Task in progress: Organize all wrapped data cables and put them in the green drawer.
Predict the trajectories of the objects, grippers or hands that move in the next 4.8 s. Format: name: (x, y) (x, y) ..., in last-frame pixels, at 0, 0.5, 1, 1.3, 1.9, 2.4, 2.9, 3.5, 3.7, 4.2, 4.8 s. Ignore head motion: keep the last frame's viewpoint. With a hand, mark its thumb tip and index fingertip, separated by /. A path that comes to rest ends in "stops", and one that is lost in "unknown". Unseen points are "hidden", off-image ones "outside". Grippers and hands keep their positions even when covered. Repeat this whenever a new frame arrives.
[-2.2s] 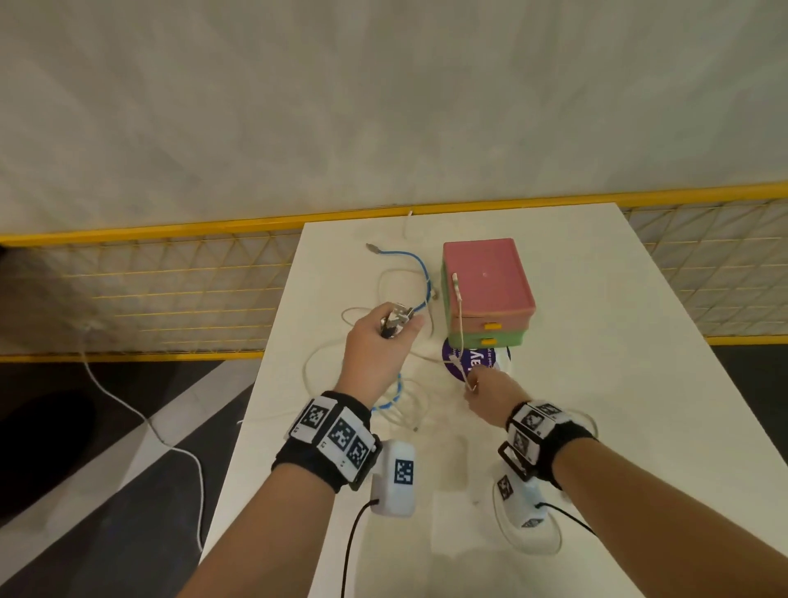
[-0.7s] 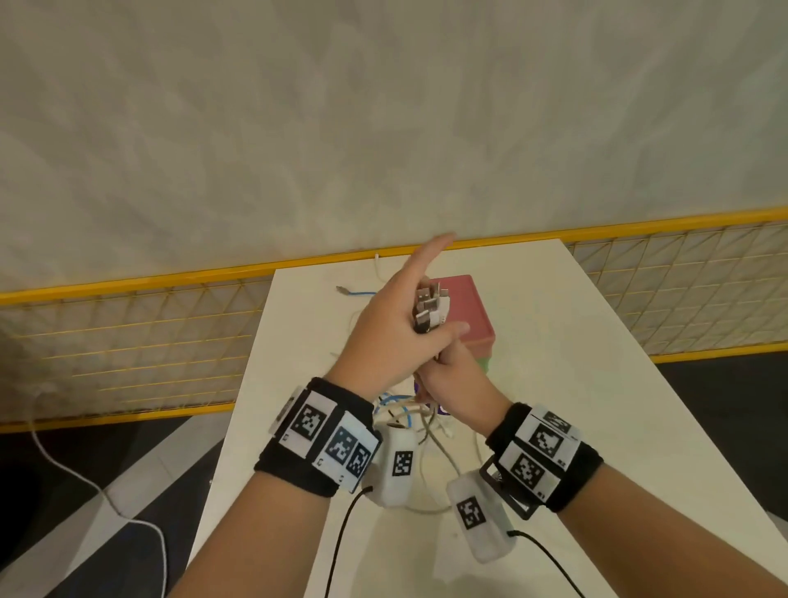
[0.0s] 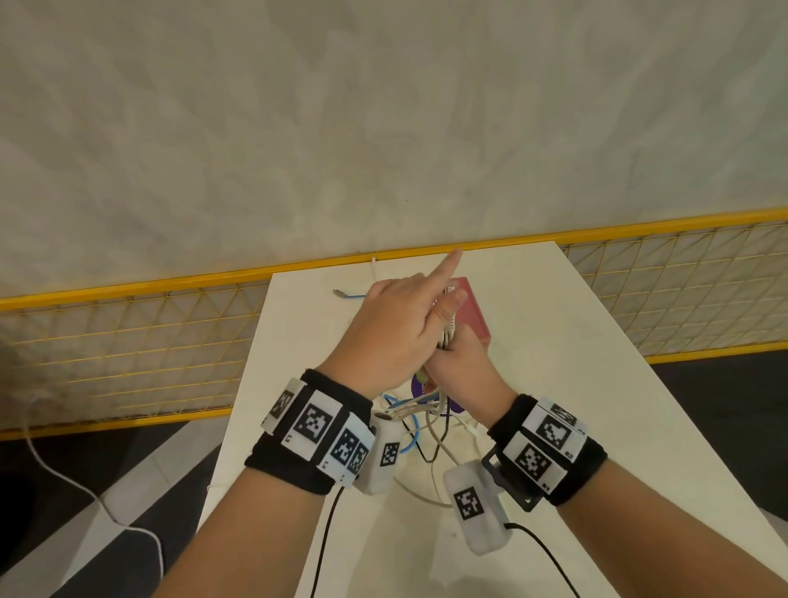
bundle of white, blue and black data cables: (433, 370) (433, 385) (423, 339) (441, 378) (430, 331) (424, 330) (457, 351) (438, 350) (433, 321) (429, 326) (443, 363)
left hand: (459, 290)/(464, 245) (480, 303)/(455, 311) (413, 246)/(403, 267) (475, 304)/(472, 304) (403, 240)/(394, 242) (334, 255)/(334, 259) (466, 318)/(438, 350) (436, 291)/(411, 333) (401, 264)/(380, 315) (415, 258)/(407, 312) (451, 296)/(450, 294)
right hand: (421, 345)/(422, 361) (415, 330)/(423, 321) (427, 323)/(435, 346) (439, 334)/(431, 346) (463, 382)/(460, 325) (446, 341)/(444, 342) (437, 353)/(443, 349) (437, 327)/(430, 283) (438, 344)/(445, 337) (409, 318)/(406, 300) (430, 330)/(430, 339)

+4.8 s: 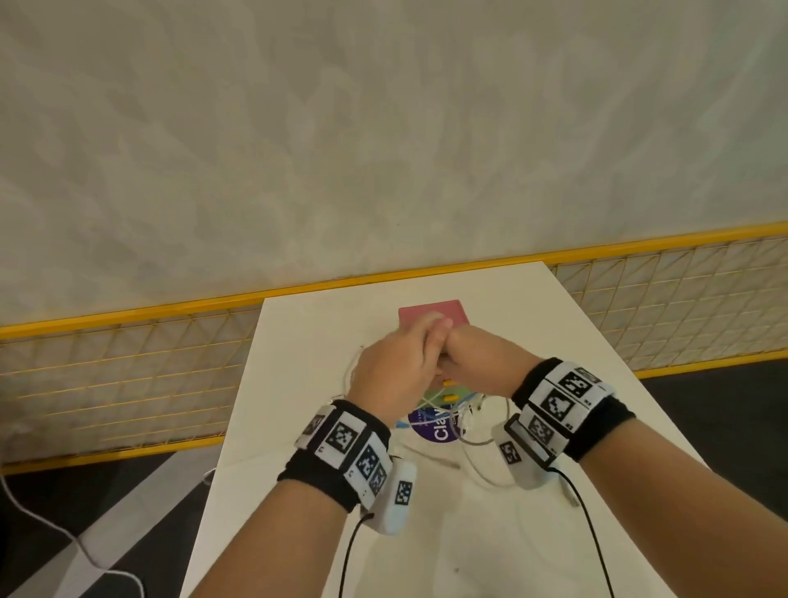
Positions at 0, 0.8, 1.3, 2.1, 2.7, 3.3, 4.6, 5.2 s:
bundle of white, blue and black data cables: (441, 392) (440, 338) (419, 346) (447, 323) (445, 330) (426, 311) (463, 327) (465, 351)
left hand: (448, 325)/(446, 321) (384, 294)/(366, 344) (385, 304)/(380, 328) (386, 253)/(356, 305) (386, 237)/(367, 294) (347, 218)/(347, 280) (449, 368)/(452, 370) (447, 363)/(449, 360)
right hand: (426, 358)/(426, 367) (469, 350)/(474, 330) (418, 346)/(430, 360) (488, 368)/(483, 374) (510, 410)/(508, 381) (495, 405)/(499, 411) (513, 298)/(504, 295) (492, 321)/(478, 316)

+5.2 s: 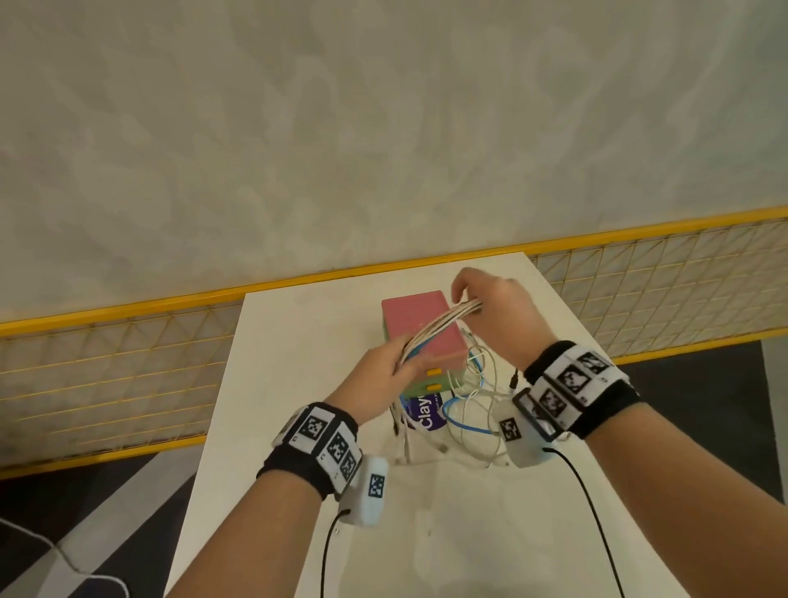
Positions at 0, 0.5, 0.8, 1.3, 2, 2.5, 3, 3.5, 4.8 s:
bundle of white, blue and black data cables: (446, 339) (469, 416) (464, 404) (471, 423) (466, 429) (478, 416) (485, 413) (444, 385) (433, 386)
left hand: (428, 351)/(431, 349) (433, 366)/(434, 365) (432, 375)/(426, 373) (460, 346)/(461, 332) (476, 349)/(465, 345) (380, 314)/(391, 318) (450, 364)/(451, 372) (463, 334)/(456, 355) (459, 397)/(447, 387)
right hand: (471, 309)/(458, 304) (450, 371)/(421, 349) (451, 370)/(448, 362) (445, 368)/(458, 386) (429, 360)/(418, 363) (455, 381)/(436, 390) (469, 363)/(470, 385) (447, 353)/(446, 379) (441, 385)/(443, 356)

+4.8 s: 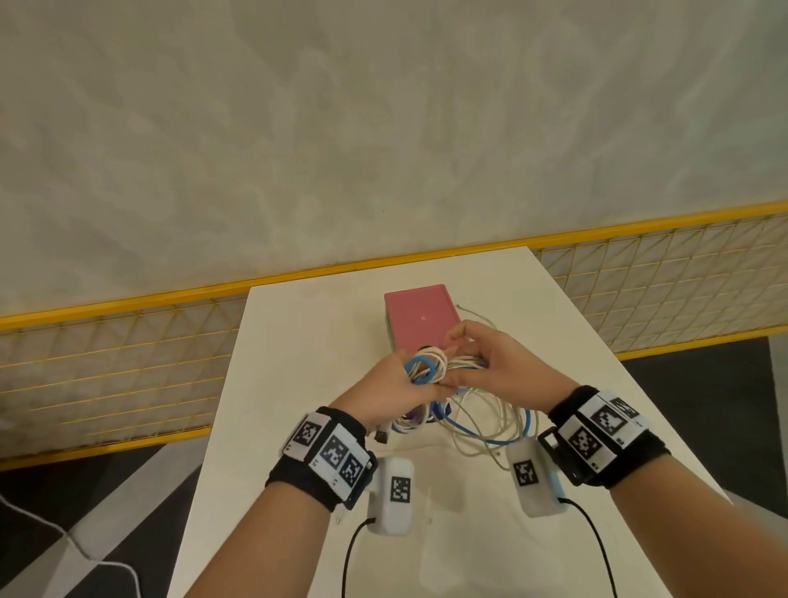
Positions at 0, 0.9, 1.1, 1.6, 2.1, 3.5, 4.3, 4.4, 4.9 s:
bundle of white, blue and black data cables: (433, 376) (414, 349) (389, 344) (376, 318) (398, 362) (373, 340) (378, 370) (390, 391) (402, 376)
left hand: (459, 387)/(448, 377) (440, 343)/(431, 354) (397, 315)/(402, 329) (404, 290)/(396, 284) (429, 352)/(405, 360) (385, 316)/(382, 320) (407, 354)/(389, 373) (422, 374)/(404, 387) (422, 378)/(411, 372)
right hand: (441, 375)/(444, 347) (432, 386)/(439, 372) (428, 395)/(430, 385) (380, 385)/(384, 316) (435, 372)/(421, 342) (422, 398)/(407, 363) (443, 395)/(443, 393) (442, 380)/(438, 374) (421, 365)/(418, 347)

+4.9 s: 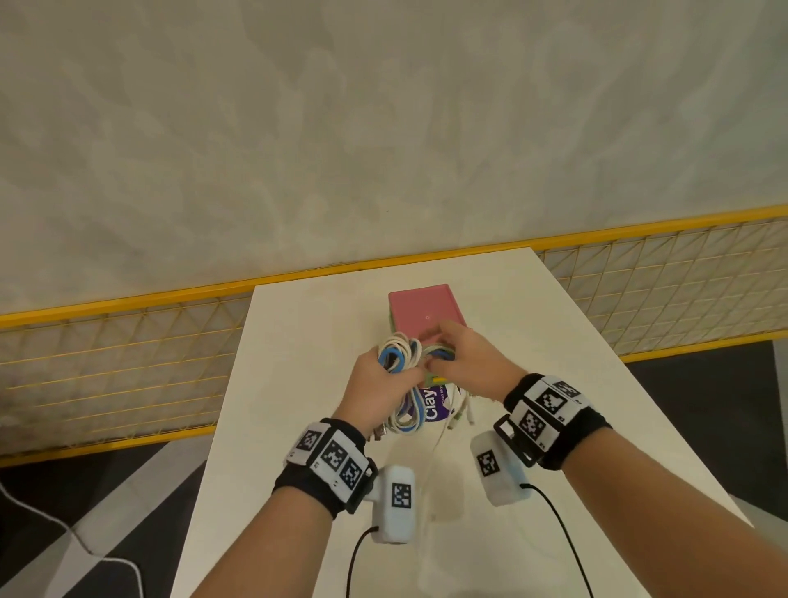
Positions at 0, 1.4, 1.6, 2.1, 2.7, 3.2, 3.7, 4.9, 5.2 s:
bundle of white, blue and black data cables: (406, 374) (353, 323) (378, 332) (392, 356) (405, 366) (400, 360) (404, 373) (422, 379) (421, 381)
green plastic drawer: (435, 381) (435, 381) (435, 381) (435, 381) (435, 381) (435, 381) (435, 381) (452, 386) (448, 390)
left hand: (426, 376)/(415, 370) (377, 305)/(360, 300) (400, 322)/(385, 317) (418, 344)/(396, 330) (430, 373)/(420, 350) (424, 359)/(409, 340) (425, 379)/(406, 348) (415, 397)/(418, 333) (414, 399)/(417, 335)
right hand: (425, 363)/(423, 345) (454, 417)/(439, 400) (426, 383)/(409, 388) (422, 377)/(426, 351) (445, 350)/(431, 321) (433, 344)/(429, 341) (451, 371)/(432, 359) (455, 410)/(467, 397) (467, 386)/(478, 355)

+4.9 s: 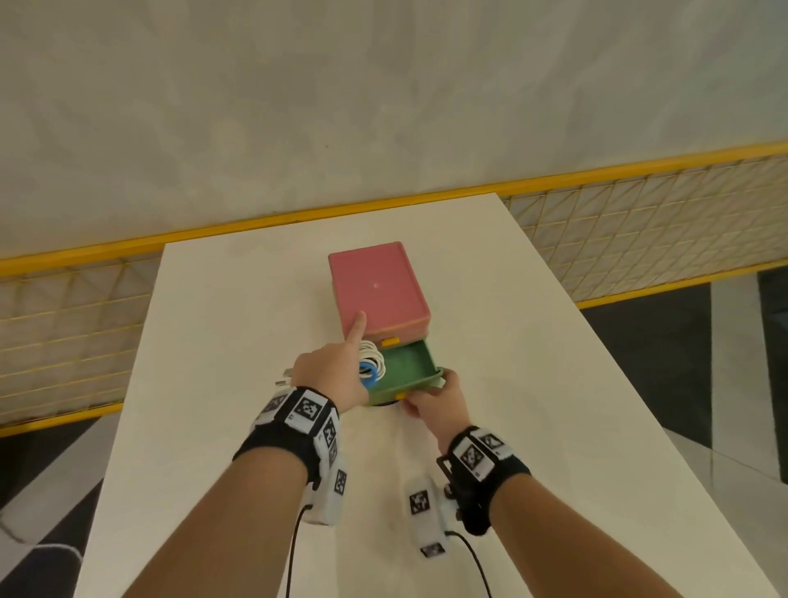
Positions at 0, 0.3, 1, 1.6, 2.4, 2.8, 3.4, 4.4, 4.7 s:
bundle of white, blue and black data cables: (368, 364) (367, 366) (388, 360) (404, 355) (405, 355) (406, 355) (397, 368) stops
left hand: (360, 386)/(362, 307) (359, 389)/(362, 310) (419, 392)/(408, 384) (411, 378)/(389, 367) (404, 373)/(379, 359) (406, 381)/(388, 377) (421, 418)/(404, 380) (353, 360)/(361, 326) (346, 356)/(358, 311)
right hand: (408, 394)/(423, 376) (423, 367)/(436, 328) (437, 398)/(416, 338) (433, 393)/(412, 345) (431, 392)/(411, 349) (440, 397)/(409, 356) (435, 396)/(409, 358) (420, 403)/(393, 370) (408, 395)/(382, 363)

